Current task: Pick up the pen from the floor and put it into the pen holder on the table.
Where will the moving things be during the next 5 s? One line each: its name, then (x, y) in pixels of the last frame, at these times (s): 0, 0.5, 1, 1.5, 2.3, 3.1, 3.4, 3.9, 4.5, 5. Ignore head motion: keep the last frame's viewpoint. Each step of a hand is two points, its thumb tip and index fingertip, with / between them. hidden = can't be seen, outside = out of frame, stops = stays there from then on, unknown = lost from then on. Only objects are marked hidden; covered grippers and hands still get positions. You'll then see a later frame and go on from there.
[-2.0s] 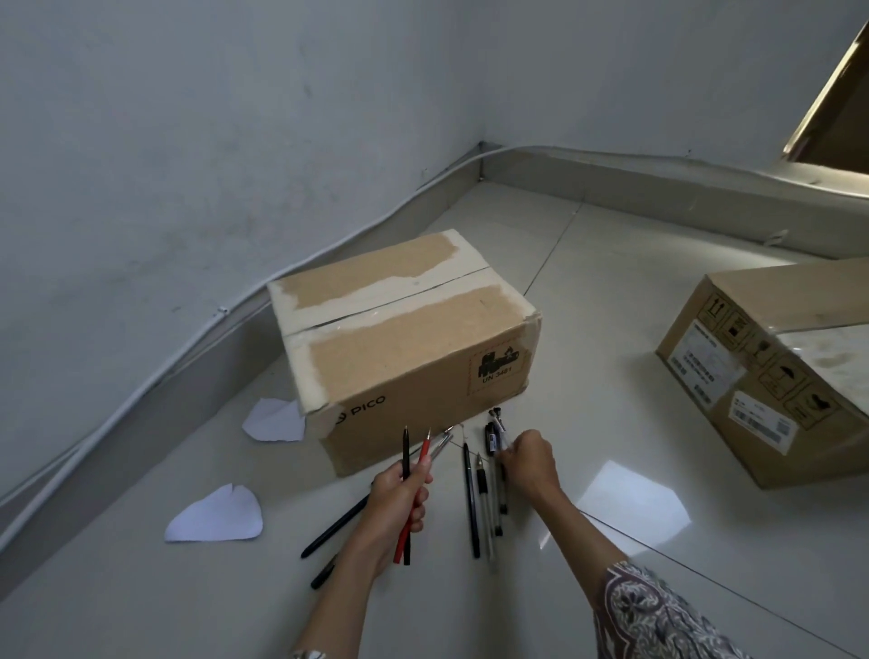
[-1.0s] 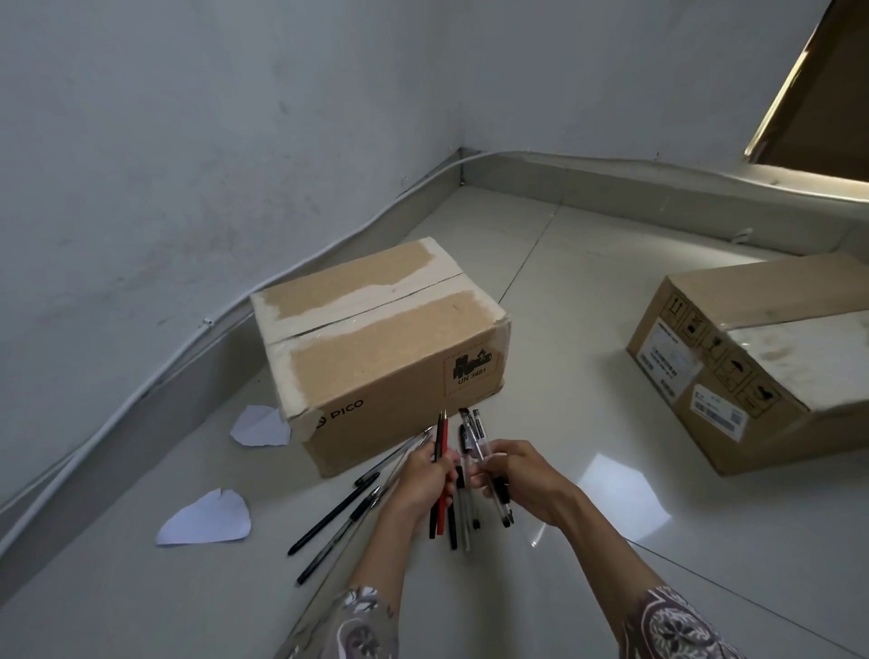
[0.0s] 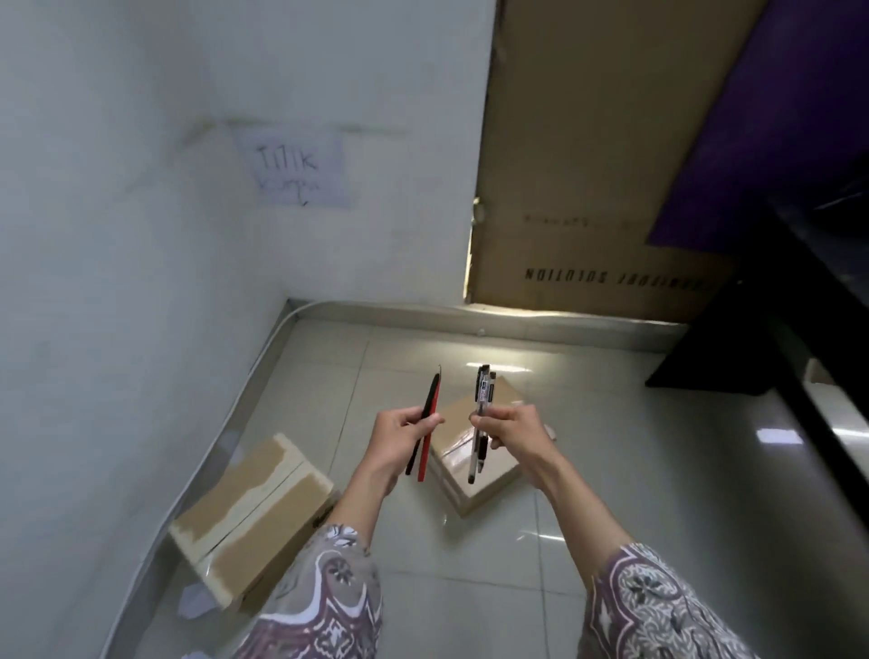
red and black pencils: (426, 425) (579, 260) (800, 118) outside outside outside outside outside hidden hidden
bunch of clear pens: (481, 423) (683, 270) outside outside outside outside outside hidden hidden hidden
left hand: (439, 418)/(442, 416) (603, 251)/(607, 251) (824, 119)/(842, 101) outside outside outside outside/(849, 124) (815, 168)/(747, 170) (605, 311)/(530, 298) (187, 526)/(164, 477)
right hand: (473, 422)/(469, 417) (679, 262)/(687, 269) outside outside outside outside outside outside (747, 290)/(743, 257) (429, 471)/(448, 406)

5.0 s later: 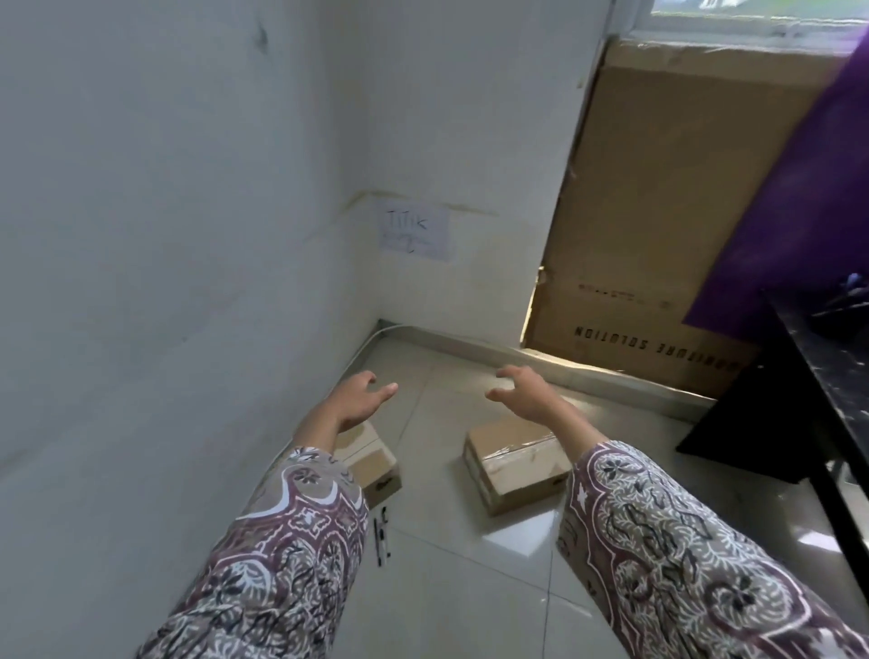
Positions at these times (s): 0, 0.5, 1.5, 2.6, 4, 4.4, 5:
left hand: (397, 384)/(375, 375) (275, 455)/(272, 450) (357, 542)/(354, 539) (365, 538)/(365, 536) (331, 562)/(329, 552) (327, 568)/(328, 562) (350, 535)/(353, 534)
right hand: (485, 392)/(497, 373) (376, 462)/(388, 451) (388, 537)/(392, 529) (382, 539)/(385, 540) (384, 543)/(383, 548) (381, 546)/(379, 551) (375, 534)/(375, 535)

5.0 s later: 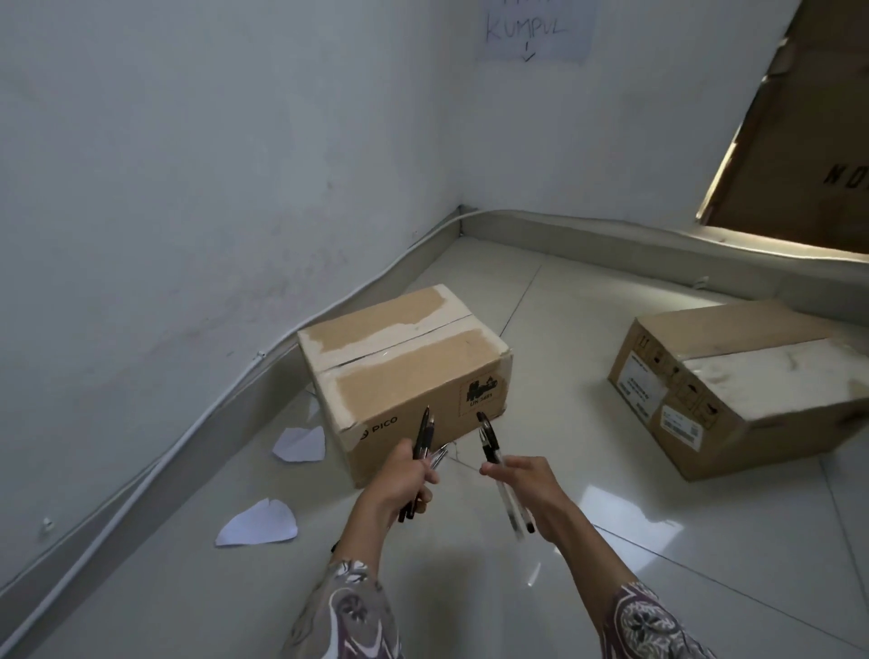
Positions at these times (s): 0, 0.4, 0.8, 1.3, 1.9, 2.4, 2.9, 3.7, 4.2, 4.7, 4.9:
bunch of black and clear pens: (504, 476) (615, 285) outside hidden hidden hidden hidden hidden outside stops
bunch of black pens: (417, 463) (475, 301) outside hidden hidden hidden hidden outside hidden hidden hidden
left hand: (425, 459)/(432, 458) (483, 292)/(500, 300) outside unknown
right hand: (482, 463)/(479, 468) (580, 300)/(582, 296) outside unknown

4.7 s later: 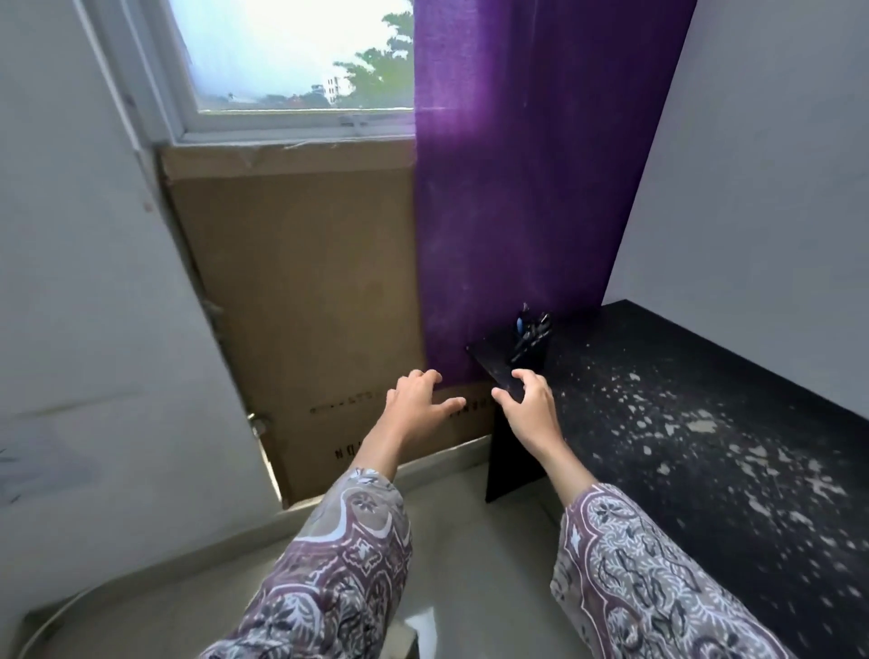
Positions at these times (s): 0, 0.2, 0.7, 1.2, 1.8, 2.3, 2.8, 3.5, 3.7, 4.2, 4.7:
left hand: (463, 397)/(439, 376) (402, 492)/(375, 465) outside unknown
right hand: (495, 390)/(511, 373) (446, 466)/(468, 439) outside outside outside outside outside outside outside outside outside

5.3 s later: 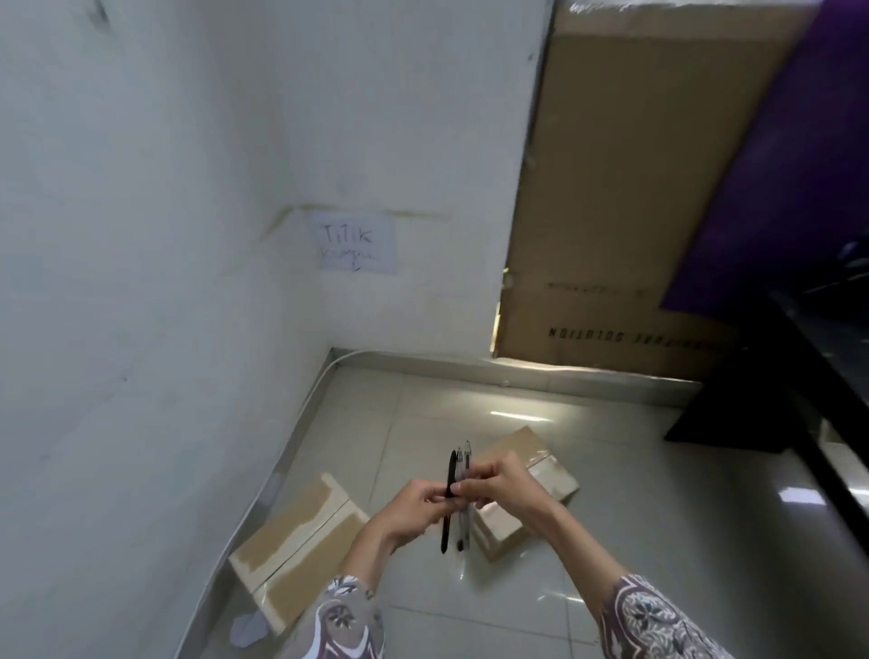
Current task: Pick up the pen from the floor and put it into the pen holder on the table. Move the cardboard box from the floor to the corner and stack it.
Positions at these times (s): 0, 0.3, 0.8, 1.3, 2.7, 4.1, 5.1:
black pen and clear pen pair: (449, 500) (597, 450) (833, 351) outside outside outside hidden
clear pen: (464, 496) (590, 451) (822, 372) outside outside hidden hidden
left hand: (465, 499)/(472, 506) (582, 462)/(590, 468) (788, 380)/(790, 388) outside outside/(860, 243) (783, 277)/(756, 270) (530, 437)/(506, 434)
right hand: (456, 489)/(452, 487) (575, 444)/(568, 439) (789, 367)/(797, 360) outside outside outside (610, 417)/(610, 417)

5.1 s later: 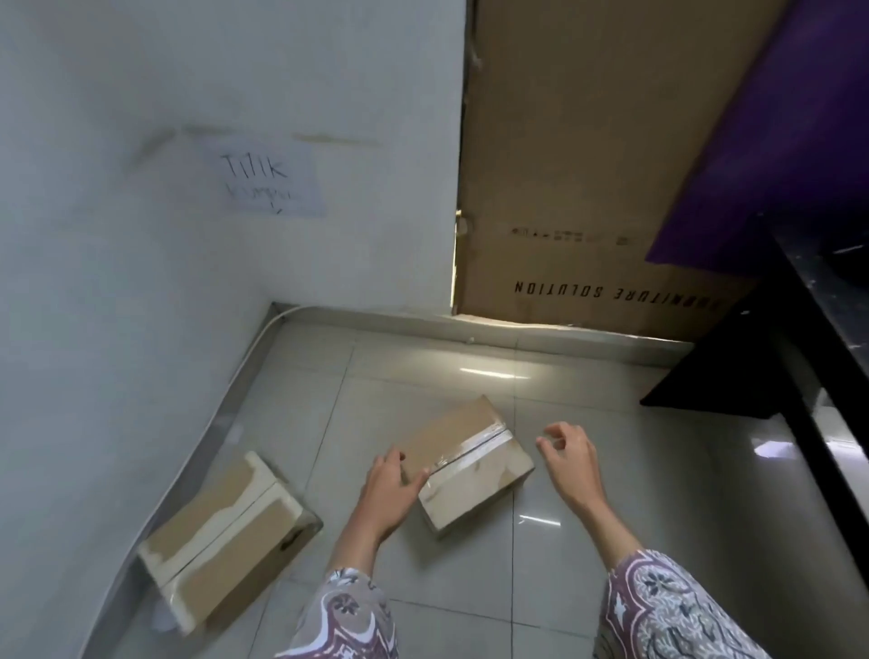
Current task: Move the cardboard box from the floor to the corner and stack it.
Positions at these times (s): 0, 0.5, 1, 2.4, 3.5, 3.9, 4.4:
cardboard box with white labels: (466, 462) (458, 464) (459, 465) (324, 343) (315, 344) stops
left hand: (428, 467)/(406, 455) (434, 485)/(411, 478) (435, 490)/(422, 486) (275, 344)/(273, 333) (275, 351)/(263, 346) (245, 387)/(235, 393) (195, 512)/(170, 518)
right hand: (539, 436)/(542, 432) (505, 462)/(513, 450) (501, 452)/(514, 446) (363, 358)/(362, 349) (340, 345)/(352, 336) (307, 364)/(311, 356) (258, 458)/(264, 446)

